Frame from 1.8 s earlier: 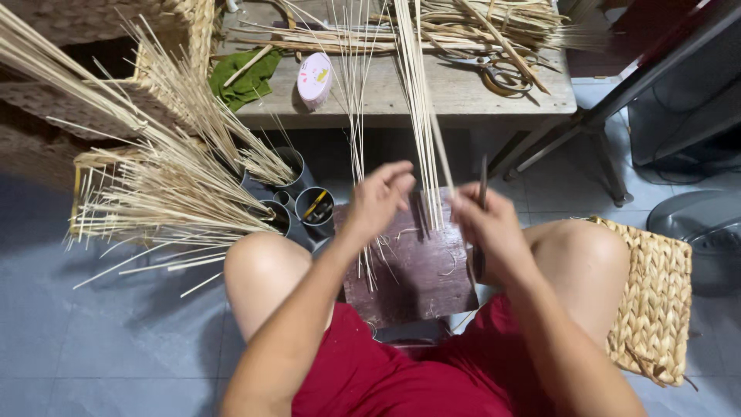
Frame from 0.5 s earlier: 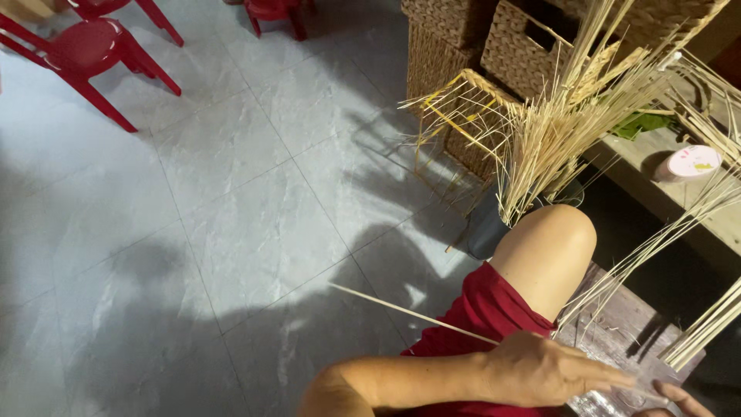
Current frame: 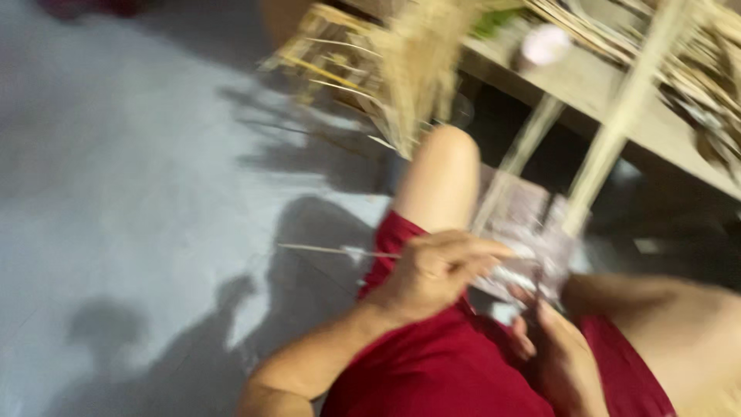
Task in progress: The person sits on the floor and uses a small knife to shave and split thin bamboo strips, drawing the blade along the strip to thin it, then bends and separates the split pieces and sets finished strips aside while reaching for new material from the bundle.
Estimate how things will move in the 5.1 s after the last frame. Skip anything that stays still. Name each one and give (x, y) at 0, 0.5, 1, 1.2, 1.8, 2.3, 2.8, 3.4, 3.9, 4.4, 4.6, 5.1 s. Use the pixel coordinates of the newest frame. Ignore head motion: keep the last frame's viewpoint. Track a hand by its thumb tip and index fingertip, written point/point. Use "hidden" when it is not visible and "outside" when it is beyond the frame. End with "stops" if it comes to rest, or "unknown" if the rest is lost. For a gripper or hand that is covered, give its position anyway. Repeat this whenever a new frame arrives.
small dark-handled knife: (538, 303) (566, 344) (554, 345) (549, 347) (549, 351) (539, 352) (551, 353) (549, 349) (546, 348) (542, 345) (541, 342) (538, 338)
thin bamboo strip: (399, 256) (441, 264) (440, 267) (444, 262) (432, 265) (427, 259) (429, 263) (429, 263) (424, 261) (418, 258) (414, 257) (420, 261)
left hand: (492, 262)/(507, 248) (516, 287)/(526, 275) (517, 296)/(521, 287) (527, 298)/(529, 287) (527, 301)/(533, 289) (532, 306)/(537, 294) (531, 305)/(540, 294) (537, 307)/(543, 296) (529, 307)/(536, 299) (522, 306)/(528, 298) (521, 305)/(527, 296) (517, 304)/(522, 299)
right hand: (550, 310)/(517, 294) (590, 353)/(556, 295) (580, 347)/(540, 298) (577, 345)/(532, 299) (577, 349)/(535, 302) (565, 354)/(534, 308) (577, 355)/(543, 308) (572, 353)/(546, 309) (568, 349)/(541, 320) (562, 344)/(538, 317) (561, 342)/(537, 317) (558, 335)/(534, 318)

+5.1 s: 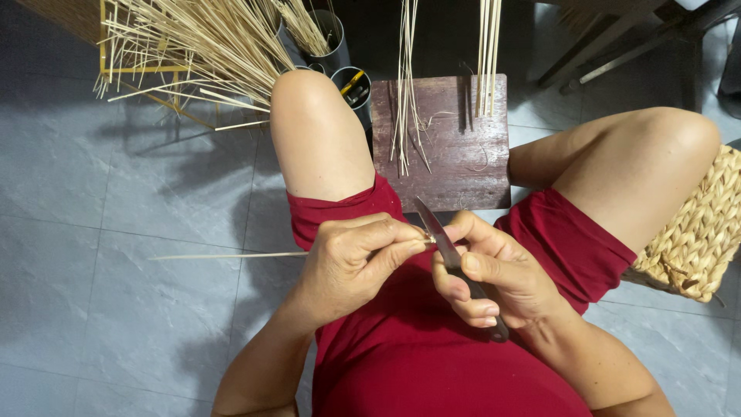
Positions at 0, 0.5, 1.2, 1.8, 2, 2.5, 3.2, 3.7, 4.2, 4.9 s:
small dark-handled knife: (455, 266) (449, 257) (465, 262) (467, 262) (463, 260) (420, 214) (374, 222) (424, 140) (425, 164) (442, 179)
thin bamboo strip: (298, 254) (304, 258) (328, 249) (327, 249) (327, 248) (270, 215) (303, 111) (390, 133) (400, 109) (385, 89)
left hand: (418, 246)/(421, 237) (415, 237)/(418, 229) (424, 233)/(427, 231) (424, 232)/(427, 230) (425, 231)/(425, 231) (463, 287)/(476, 273) (443, 252)/(438, 250) (365, 279)/(347, 296) (327, 250)/(329, 227) (401, 108)/(402, 51)
right hand: (472, 256)/(446, 246) (462, 250)/(438, 235) (484, 248)/(447, 229) (485, 250)/(449, 231) (480, 248)/(449, 225) (437, 223)/(429, 226) (339, 214)/(326, 212) (414, 97)/(428, 125) (397, 164)/(394, 164) (365, 229)/(367, 232)

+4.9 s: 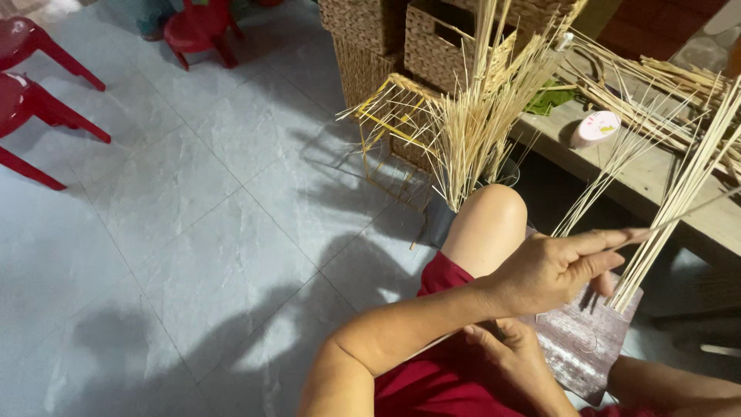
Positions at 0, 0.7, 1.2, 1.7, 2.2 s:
small dark-handled knife: (563, 338) (563, 358) (624, 399) outside outside
thin bamboo strip: (614, 247) (594, 310) (532, 310) (535, 317) (506, 309)
left hand: (621, 265)/(643, 234) (613, 323)/(630, 318) (600, 340)/(616, 334) (581, 337)/(596, 336) (599, 366)/(607, 357)
right hand: (471, 330)/(467, 334) (572, 355)/(545, 332) (632, 408)/(622, 357) outside/(646, 373) outside/(603, 379)

